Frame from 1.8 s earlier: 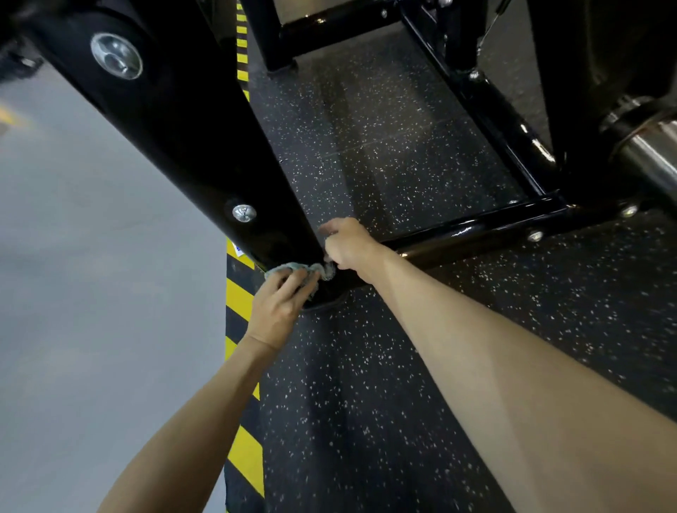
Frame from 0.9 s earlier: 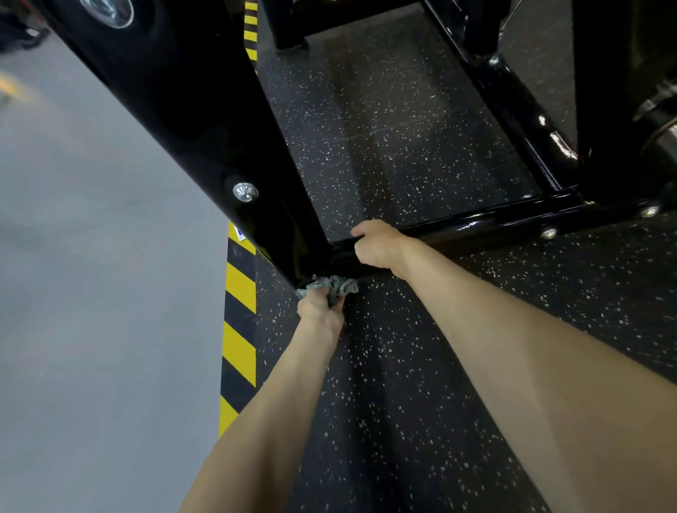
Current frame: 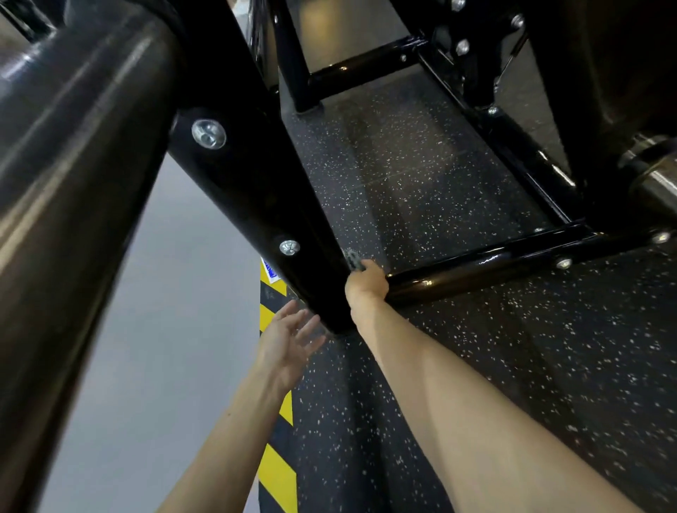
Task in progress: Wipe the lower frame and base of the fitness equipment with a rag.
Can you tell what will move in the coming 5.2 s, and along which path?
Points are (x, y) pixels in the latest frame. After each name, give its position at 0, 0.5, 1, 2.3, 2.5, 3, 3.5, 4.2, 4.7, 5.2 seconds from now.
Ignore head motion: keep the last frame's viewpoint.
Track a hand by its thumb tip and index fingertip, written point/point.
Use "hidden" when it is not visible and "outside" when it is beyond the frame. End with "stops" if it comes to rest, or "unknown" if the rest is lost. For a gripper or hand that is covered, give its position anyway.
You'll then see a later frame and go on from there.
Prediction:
gray-green rag: (354, 261) (321, 193) (240, 18) hidden hidden hidden hidden hidden hidden outside
left hand: (305, 315)/(301, 302) (290, 299)/(293, 279) (151, 168)/(201, 188) unknown
right hand: (358, 275)/(352, 264) (330, 188)/(325, 184) (250, 69)/(241, 27) unknown

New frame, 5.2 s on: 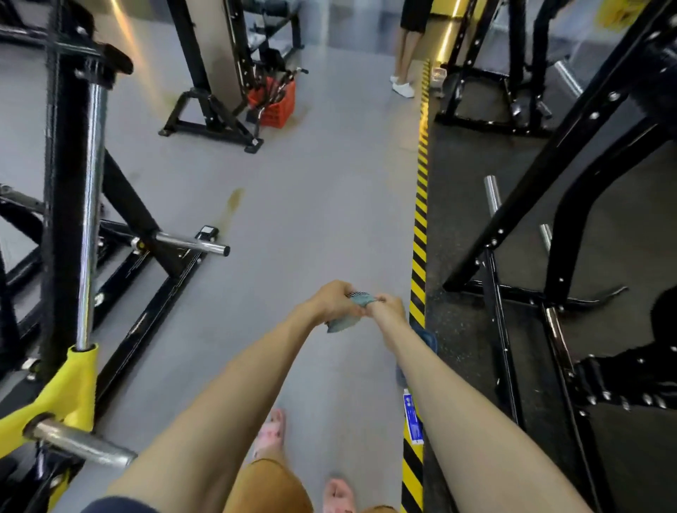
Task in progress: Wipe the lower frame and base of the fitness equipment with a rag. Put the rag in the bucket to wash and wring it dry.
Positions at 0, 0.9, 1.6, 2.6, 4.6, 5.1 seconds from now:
gray-green rag: (351, 310) (442, 287) (419, 345) (417, 363) stops
left hand: (362, 312)/(355, 307) (452, 244)/(445, 247) (424, 328)/(421, 326) (422, 351)/(420, 356) (420, 357)/(417, 358) (431, 365)/(419, 363)
right hand: (367, 311)/(367, 306) (447, 304)/(451, 315) (428, 358)/(429, 359) (423, 364)/(419, 362) (427, 367)/(414, 367) unknown

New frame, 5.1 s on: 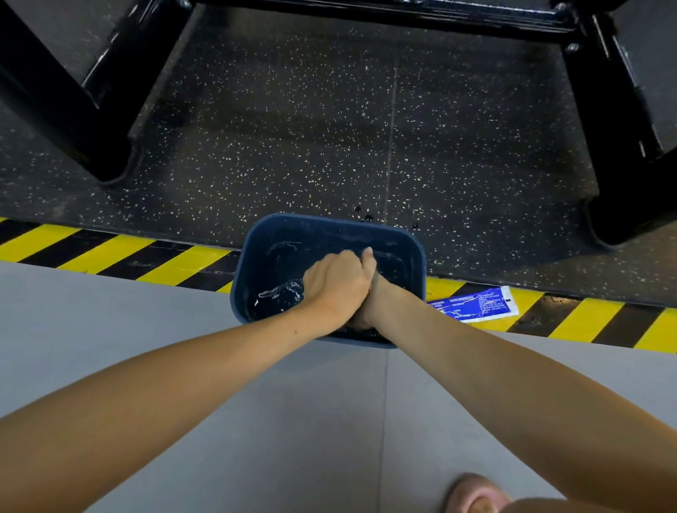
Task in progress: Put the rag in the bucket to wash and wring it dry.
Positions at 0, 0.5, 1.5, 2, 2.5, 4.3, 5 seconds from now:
gray-green rag: (342, 296) (347, 299) (335, 288) (325, 283) (336, 287) (358, 297) (327, 297)
left hand: (367, 242)/(354, 278) (331, 251)/(332, 273) (325, 272)/(323, 273) (300, 281)/(304, 259) (301, 295)/(313, 266) (358, 237)/(351, 278) (301, 286)/(301, 273)

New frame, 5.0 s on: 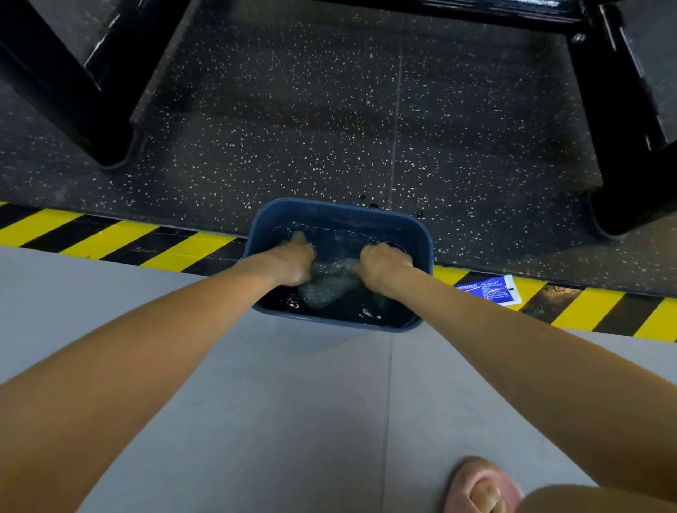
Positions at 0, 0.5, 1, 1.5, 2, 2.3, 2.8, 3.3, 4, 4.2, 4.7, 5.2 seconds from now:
gray-green rag: (332, 283) (333, 287) (340, 273) (339, 292) (329, 288) (330, 287) (343, 254) (335, 241) (347, 250) (353, 260) (347, 271) (333, 249)
left hand: (306, 272)/(306, 260) (319, 268)/(339, 254) (280, 229)/(299, 220) (305, 294)/(317, 285) (308, 292)/(330, 281) (287, 268)/(300, 252) (327, 269)/(332, 263) (320, 218)/(328, 215) (340, 256)/(343, 229) (352, 275)/(361, 239) (330, 285)/(329, 270) (330, 274)/(333, 268)
right hand: (363, 268)/(367, 264) (333, 283)/(335, 267) (362, 253)/(374, 230) (361, 302)/(358, 285) (352, 315)/(339, 286) (359, 291)/(356, 280) (343, 278)/(356, 272) (319, 269)/(328, 268) (362, 216)/(334, 263) (347, 214)/(333, 265) (333, 265)/(335, 265) (352, 287)/(317, 225)

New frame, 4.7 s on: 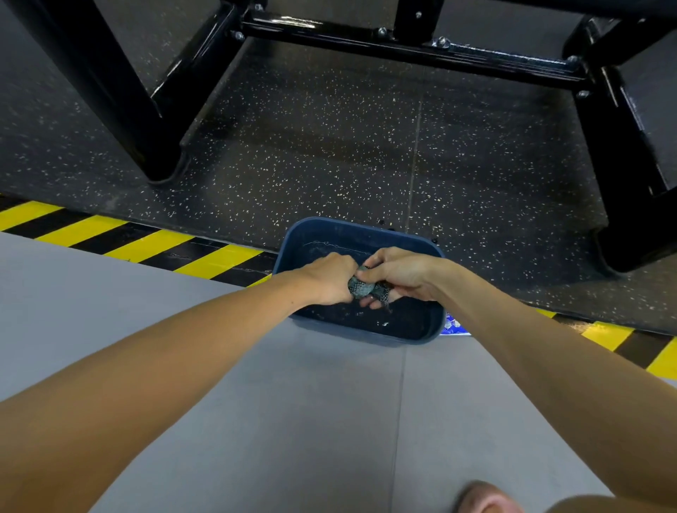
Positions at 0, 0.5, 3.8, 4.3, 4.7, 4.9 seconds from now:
gray-green rag: (367, 287) (355, 266) hidden hidden hidden hidden
left hand: (351, 299)/(350, 286) (351, 289)/(354, 283) (343, 252)/(346, 251) (359, 253)/(356, 256) (364, 248)/(367, 248) (365, 243)/(366, 244)
right hand: (355, 279)/(357, 280) (371, 301)/(343, 243) (352, 295)/(365, 280) (346, 299)/(373, 285) (342, 292)/(369, 284) (343, 286)/(368, 278)

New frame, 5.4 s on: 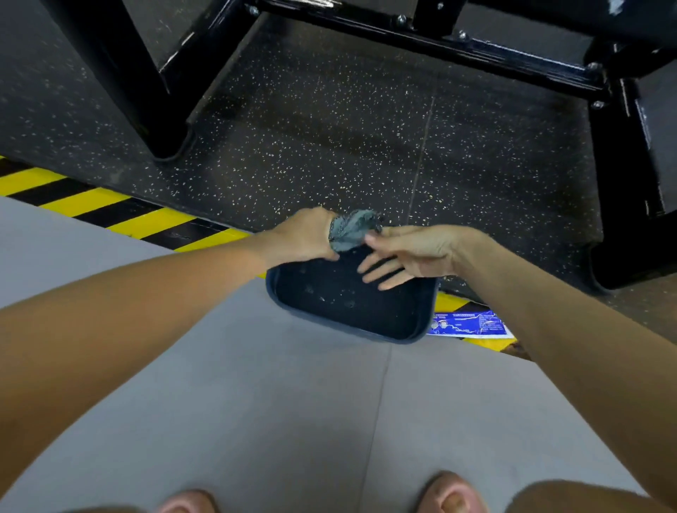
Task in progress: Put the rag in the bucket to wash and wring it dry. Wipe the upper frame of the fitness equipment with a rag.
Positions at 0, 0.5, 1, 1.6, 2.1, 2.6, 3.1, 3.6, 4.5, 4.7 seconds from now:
gray-green rag: (352, 230) (343, 197) hidden hidden hidden hidden hidden hidden hidden hidden
left hand: (343, 262)/(345, 243) (354, 185)/(356, 192) unknown
right hand: (361, 244)/(353, 249) (322, 157)/(312, 189) unknown

